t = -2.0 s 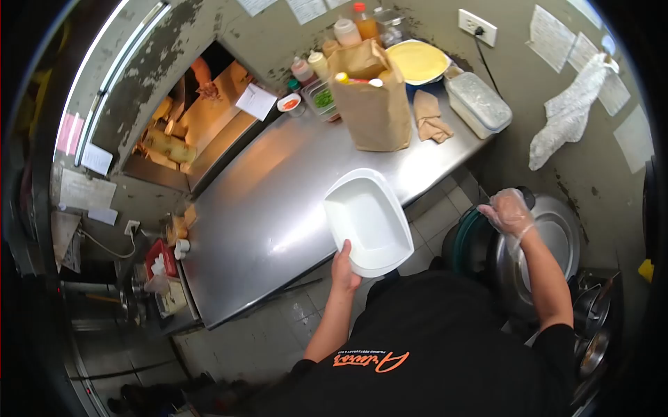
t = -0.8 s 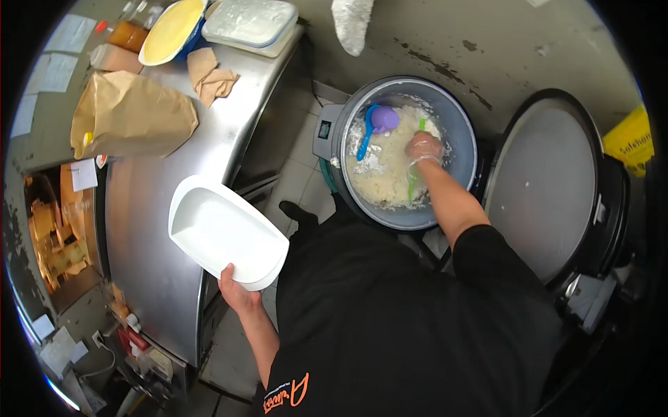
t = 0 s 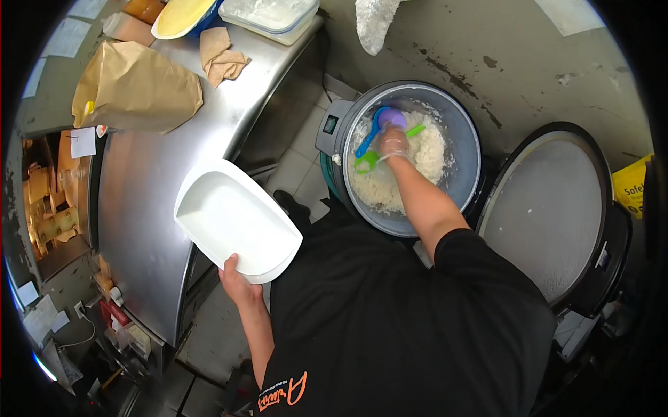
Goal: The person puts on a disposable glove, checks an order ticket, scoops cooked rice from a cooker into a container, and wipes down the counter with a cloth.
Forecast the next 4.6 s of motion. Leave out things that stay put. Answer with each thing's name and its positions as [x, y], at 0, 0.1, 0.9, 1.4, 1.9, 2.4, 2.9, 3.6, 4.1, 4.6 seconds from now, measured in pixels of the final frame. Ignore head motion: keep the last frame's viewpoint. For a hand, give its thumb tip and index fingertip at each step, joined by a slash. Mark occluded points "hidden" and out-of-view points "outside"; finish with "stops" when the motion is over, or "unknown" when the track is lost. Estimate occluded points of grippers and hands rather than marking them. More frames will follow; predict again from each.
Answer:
white serving dish: [237, 221] [237, 221] [262, 185] [278, 163] [346, 151] [261, 155] [266, 153] [314, 123] [267, 144] [249, 173]
purple measuring cup: [392, 120] [392, 122] [410, 182] [394, 187] [404, 152] [376, 145] [375, 166] [376, 140] [390, 115] [372, 173]
left hand: [235, 256]/[228, 241] [234, 256]/[227, 241] [243, 219]/[239, 205] [241, 179]/[249, 170] [304, 144]/[316, 146] [219, 180]/[230, 171] [224, 173]/[235, 164] [264, 132]/[284, 128] [225, 169]/[241, 156] [213, 200]/[228, 184]
right hand: [381, 136]/[385, 136] [384, 139]/[389, 136] [406, 189]/[412, 183] [404, 185]/[409, 181] [406, 168]/[426, 181] [378, 156]/[379, 151] [389, 167]/[386, 164] [386, 165]/[408, 178] [386, 124]/[393, 117] [368, 166]/[368, 163]

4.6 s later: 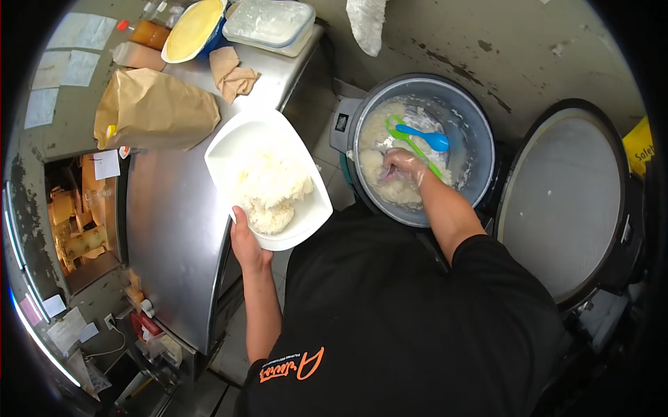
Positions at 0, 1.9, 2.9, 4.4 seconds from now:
white serving dish: [268, 179] [283, 163] [309, 145] [325, 143]
purple measuring cup: [388, 171] [390, 174] [457, 117] [374, 140]
left hand: [236, 206]/[249, 191] [246, 189]/[257, 175] [263, 164]/[280, 156] [293, 162]/[305, 161]
right hand: [385, 165]/[385, 162] [396, 184]/[396, 181] [441, 152]/[457, 156] [346, 208]/[346, 197]

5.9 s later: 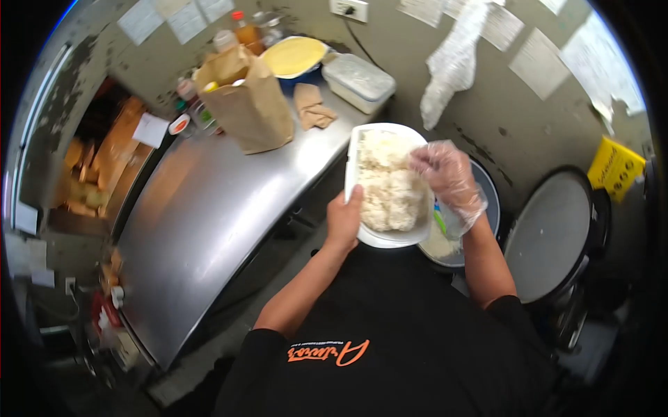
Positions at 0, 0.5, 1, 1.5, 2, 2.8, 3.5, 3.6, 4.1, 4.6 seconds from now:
white serving dish: [388, 186] [386, 187] [284, 232] [207, 290] [161, 311] [150, 316] [149, 317] [148, 322] outside outside
rice cooker lid: [550, 236] [550, 236] [533, 226] [458, 208] stops
left hand: [359, 187]/[367, 188] [352, 189]/[361, 188] [264, 252]/[273, 247] [203, 314]/[208, 307] [162, 342]/[164, 336] [166, 332]/[172, 331] [161, 332]/[162, 330] [159, 336]/[160, 333] outside outside
right hand: [417, 163]/[418, 158] [512, 181]/[512, 168] [554, 184]/[565, 174] [344, 213]/[353, 202] [158, 274]/[161, 270] [113, 260]/[117, 258] [127, 311]/[129, 319] [122, 316]/[121, 322] [147, 330]/[148, 331] [193, 378]/[193, 376]

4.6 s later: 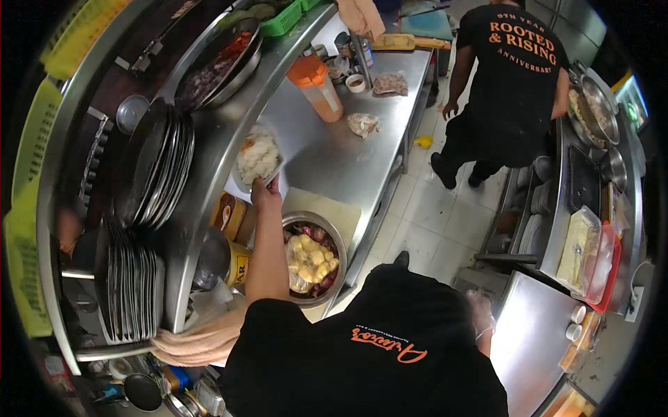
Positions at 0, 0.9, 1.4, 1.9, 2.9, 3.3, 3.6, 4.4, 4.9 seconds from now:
tan wiping cloth: outside outside outside outside outside [525, 318] [540, 285] [551, 277] [551, 277]
left hand: [258, 177]/[259, 171] [348, 136]/[350, 130] [430, 275]/[424, 277] [413, 321]/[405, 317] [365, 345]/[360, 338] [355, 312]/[351, 310] [362, 299]/[357, 299] [424, 244]/[419, 241] [436, 226]/[426, 237]
right hand: [467, 305]/[470, 294] [490, 306]/[479, 310] [395, 397]/[385, 396] outside [444, 414]/[445, 411] [507, 317]/[509, 314] [525, 278]/[526, 274] [574, 234]/[570, 237] [542, 168]/[540, 166]

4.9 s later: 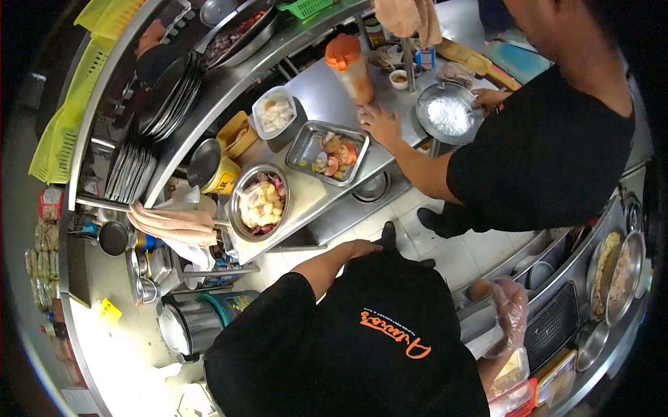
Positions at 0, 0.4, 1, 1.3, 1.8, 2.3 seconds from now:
tan wiping cloth: [427, 377] [427, 377] [427, 377] [427, 377] [427, 377] [365, 406]
metal tray of vegetables and seafood: [328, 152] [328, 152] [338, 152] [325, 147] [329, 145] [349, 155]
left hand: [383, 251]/[374, 253] [370, 208]/[370, 214] [313, 145]/[306, 146] [305, 141]/[301, 143] [296, 157]/[293, 158] [309, 147]/[305, 145]
right hand: [496, 288]/[499, 284] [452, 266]/[455, 258] [473, 271]/[472, 277] [481, 320]/[482, 318] [425, 387]/[422, 394] [356, 397]/[361, 403]

